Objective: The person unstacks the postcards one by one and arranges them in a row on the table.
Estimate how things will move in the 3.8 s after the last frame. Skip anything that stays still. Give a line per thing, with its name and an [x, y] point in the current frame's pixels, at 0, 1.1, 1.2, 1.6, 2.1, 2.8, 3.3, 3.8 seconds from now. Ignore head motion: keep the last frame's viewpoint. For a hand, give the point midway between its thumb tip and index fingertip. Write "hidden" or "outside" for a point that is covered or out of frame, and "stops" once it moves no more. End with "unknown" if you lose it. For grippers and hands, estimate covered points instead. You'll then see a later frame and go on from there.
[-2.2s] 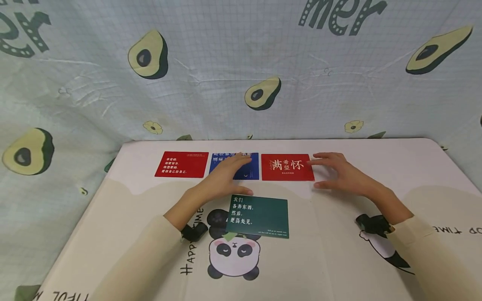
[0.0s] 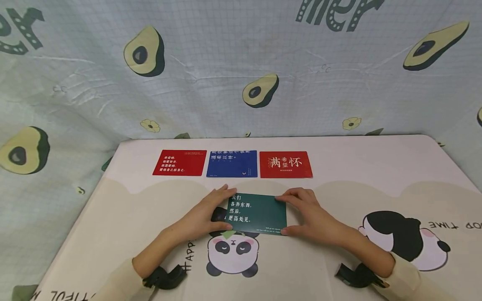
dark green postcard: [256, 214] [256, 213] [256, 213] [261, 204] [278, 191] [296, 180] [311, 171] [329, 165]
left hand: [232, 208] [233, 214] [234, 213] [238, 206] [252, 194] [268, 183] [284, 174] [300, 167]
right hand: [276, 215] [274, 215] [274, 215] [276, 211] [294, 196] [310, 185] [326, 177] [345, 170]

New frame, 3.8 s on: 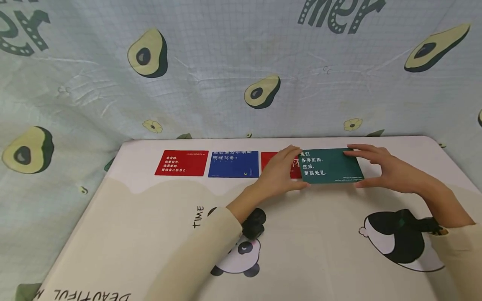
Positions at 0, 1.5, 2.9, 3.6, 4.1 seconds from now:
dark green postcard: [331, 166] [340, 163] stops
left hand: [302, 168] [316, 163] unknown

